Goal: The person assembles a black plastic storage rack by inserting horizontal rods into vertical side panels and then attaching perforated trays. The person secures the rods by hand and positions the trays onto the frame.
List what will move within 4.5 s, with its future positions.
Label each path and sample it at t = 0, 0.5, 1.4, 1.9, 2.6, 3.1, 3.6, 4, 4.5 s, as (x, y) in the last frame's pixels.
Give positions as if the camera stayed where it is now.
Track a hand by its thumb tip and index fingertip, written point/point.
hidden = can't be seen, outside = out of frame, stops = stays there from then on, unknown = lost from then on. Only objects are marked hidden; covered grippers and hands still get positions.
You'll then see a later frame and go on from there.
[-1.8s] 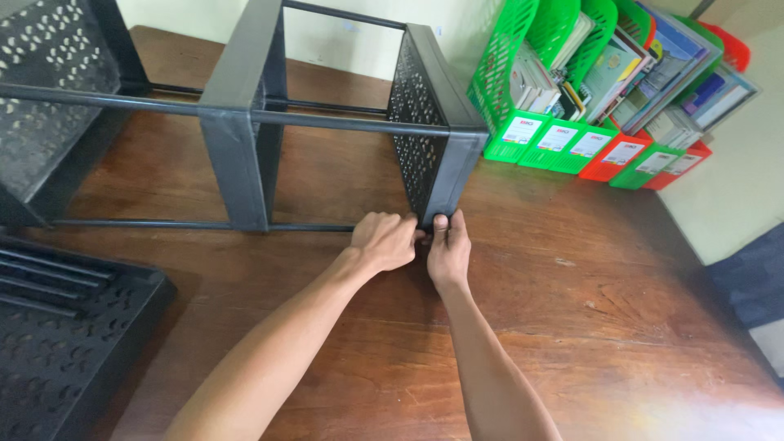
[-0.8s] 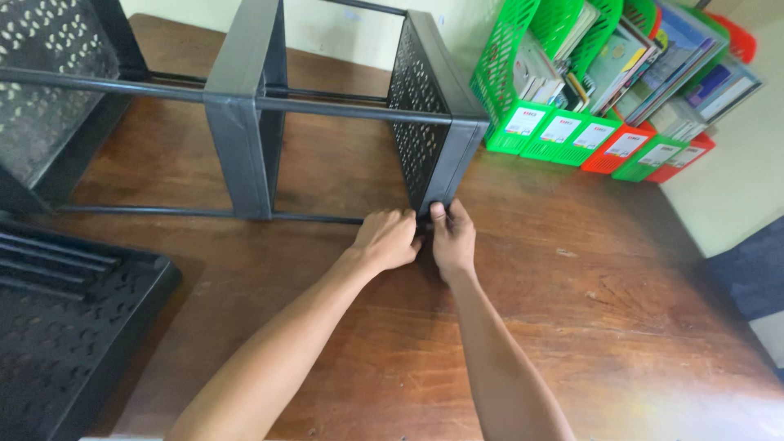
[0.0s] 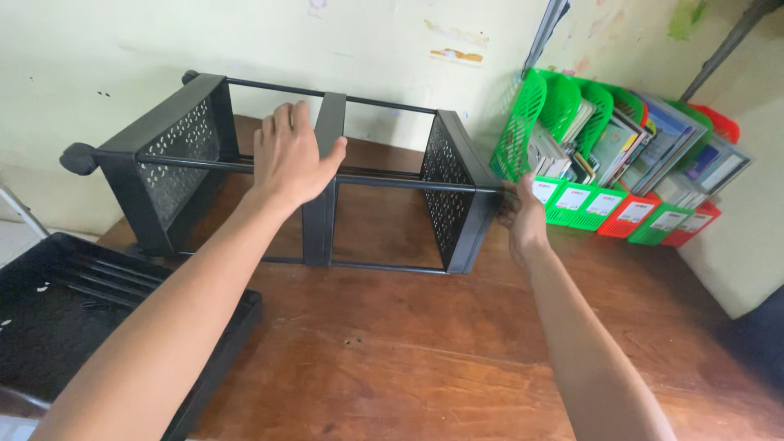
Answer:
black plastic three-tier storage rack: (321, 175) (316, 170) (338, 121) (333, 140) (333, 139) (326, 148) (322, 144) (326, 125) (329, 152)
left hand: (343, 141)/(309, 112) (340, 171)/(315, 184) (346, 217)/(311, 185) (340, 238)/(312, 210) (338, 226)/(307, 209) (352, 122)/(344, 39) (339, 129)/(341, 65) (334, 145)/(333, 95) (313, 224)/(345, 211)
right hand: (532, 178)/(502, 186) (479, 183)/(485, 178) (464, 238)/(471, 236) (450, 260)/(461, 247) (458, 242)/(479, 227) (502, 136)/(527, 85) (504, 150)/(529, 104) (508, 165)/(527, 133) (472, 240)/(498, 225)

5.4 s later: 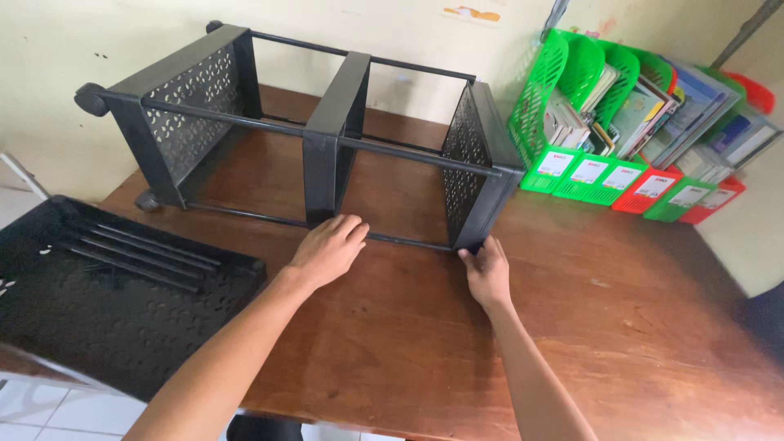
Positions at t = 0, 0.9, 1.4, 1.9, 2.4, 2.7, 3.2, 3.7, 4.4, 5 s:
left hand: (362, 243)/(363, 227) (395, 227)/(367, 243) (389, 230)/(360, 247) (392, 233)/(371, 233) (423, 247)/(406, 240) (425, 238)/(394, 252) (421, 252)/(397, 240) (429, 251)/(425, 235) (446, 264)/(429, 257) (435, 248)/(430, 246)
right hand: (462, 251)/(476, 243) (477, 242)/(480, 247) stops

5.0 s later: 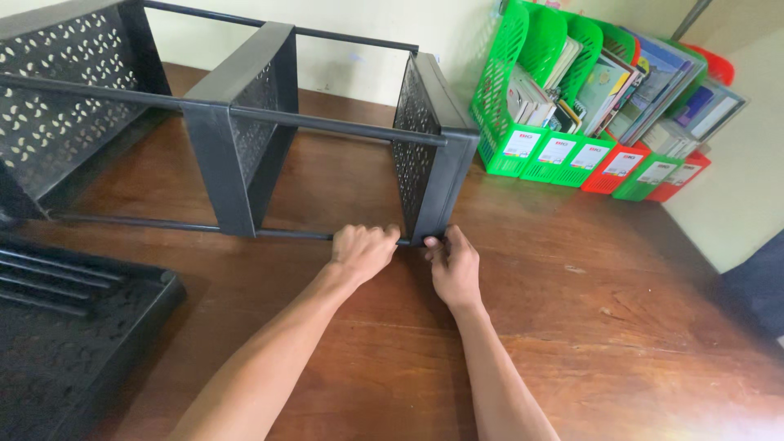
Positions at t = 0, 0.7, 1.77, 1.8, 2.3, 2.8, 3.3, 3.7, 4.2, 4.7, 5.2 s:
black plastic three-tier storage rack: (241, 125) (242, 126) (236, 121) (236, 119) (239, 123) (233, 120) (239, 128) (240, 126) (233, 124) (233, 125) (226, 130)
left hand: (391, 241)/(386, 239) (321, 254)/(311, 233) (324, 219)/(297, 250) (324, 219)/(297, 251) (381, 253)/(371, 229) (378, 241)/(340, 258) (389, 256)/(378, 239) (416, 252)/(399, 245) (402, 261)/(392, 253) (358, 231)/(359, 219) (251, 101)/(195, 85)
right hand: (431, 237)/(441, 244) (431, 237)/(441, 246) (429, 235)/(438, 241) (429, 235)/(437, 239) (429, 235)/(436, 239) (425, 233)/(432, 240) (427, 234)/(437, 243) (433, 234)/(438, 237) (427, 237)/(435, 242) (419, 240)/(429, 240) (510, 134)/(470, 147)

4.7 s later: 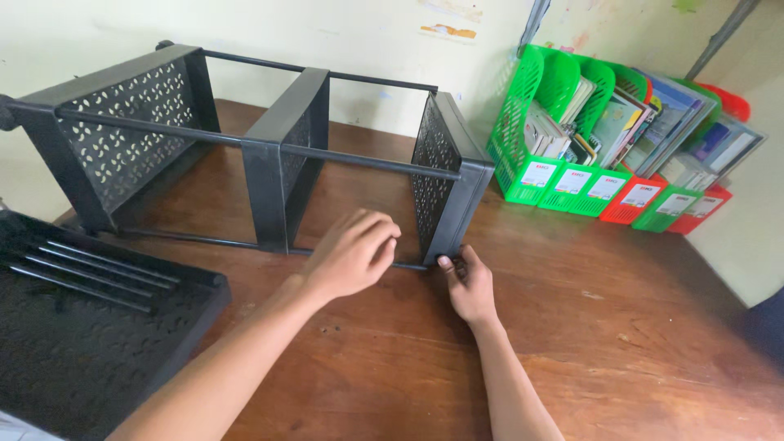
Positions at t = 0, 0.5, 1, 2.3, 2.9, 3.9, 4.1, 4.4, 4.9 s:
black plastic three-tier storage rack: (285, 157) (283, 161) (292, 159) (316, 133) (309, 131) (312, 96) (311, 97) (314, 136) (318, 176)
left hand: (391, 247)/(392, 237) (306, 138)/(260, 124) (308, 151)/(280, 152) (323, 234)/(292, 201) (290, 118)/outside (291, 122)/(278, 96) (284, 173)/(277, 163) (289, 214)/(282, 204) (284, 259)/(281, 259)
right hand: (442, 260)/(451, 260) (525, 167)/(488, 178) (478, 175)/(473, 169) (446, 259)/(457, 253) (487, 148)/(527, 54) (494, 174)/(538, 128) (494, 206)/(510, 175) (473, 250)/(500, 222) (472, 275)/(489, 272)

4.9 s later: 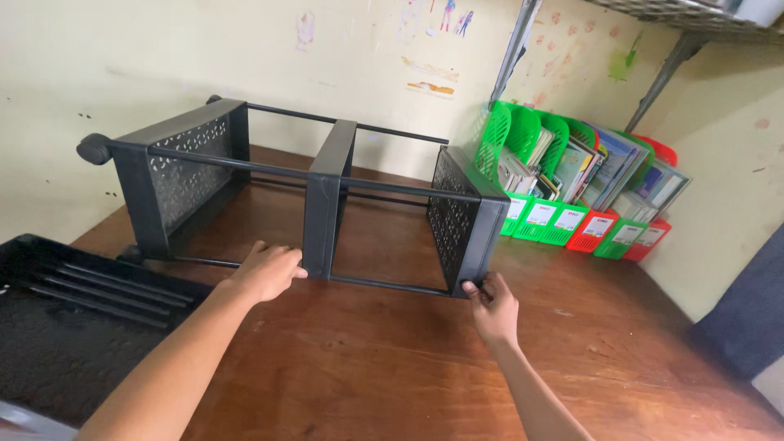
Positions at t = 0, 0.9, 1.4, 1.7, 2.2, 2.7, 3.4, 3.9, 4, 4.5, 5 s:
left hand: (293, 272)/(290, 273) (389, 227)/(386, 192) (394, 227)/(385, 207) (375, 212)/(382, 204) (369, 222)/(370, 225) (371, 221)/(373, 222) (408, 229)/(416, 208) (410, 227)/(398, 229) (407, 226)/(399, 225) (407, 235)/(402, 232) (416, 237)/(424, 207)
right hand: (465, 283)/(479, 281) (454, 287)/(462, 286) (457, 247)/(510, 232) (448, 257)/(500, 232) (448, 257)/(502, 232) (449, 257)/(501, 234) stops

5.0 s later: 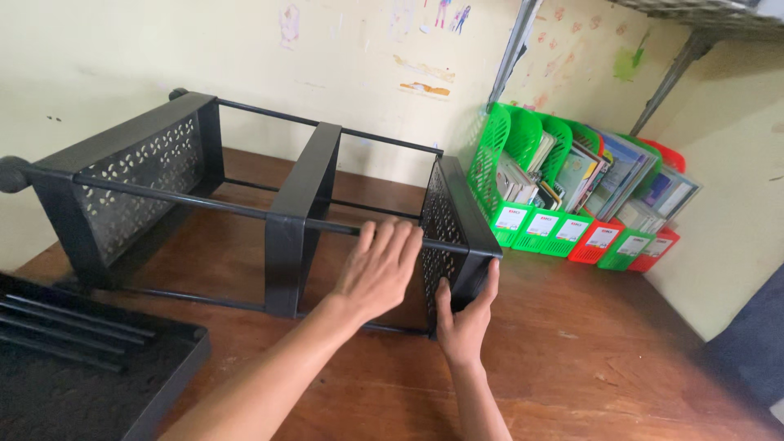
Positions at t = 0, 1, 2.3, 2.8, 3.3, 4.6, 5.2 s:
left hand: (405, 257)/(414, 224) (413, 261)/(409, 258) (443, 261)/(446, 255) (436, 271)/(433, 263) (385, 250)/(379, 223) (435, 264)/(453, 232) (426, 255)/(429, 250)

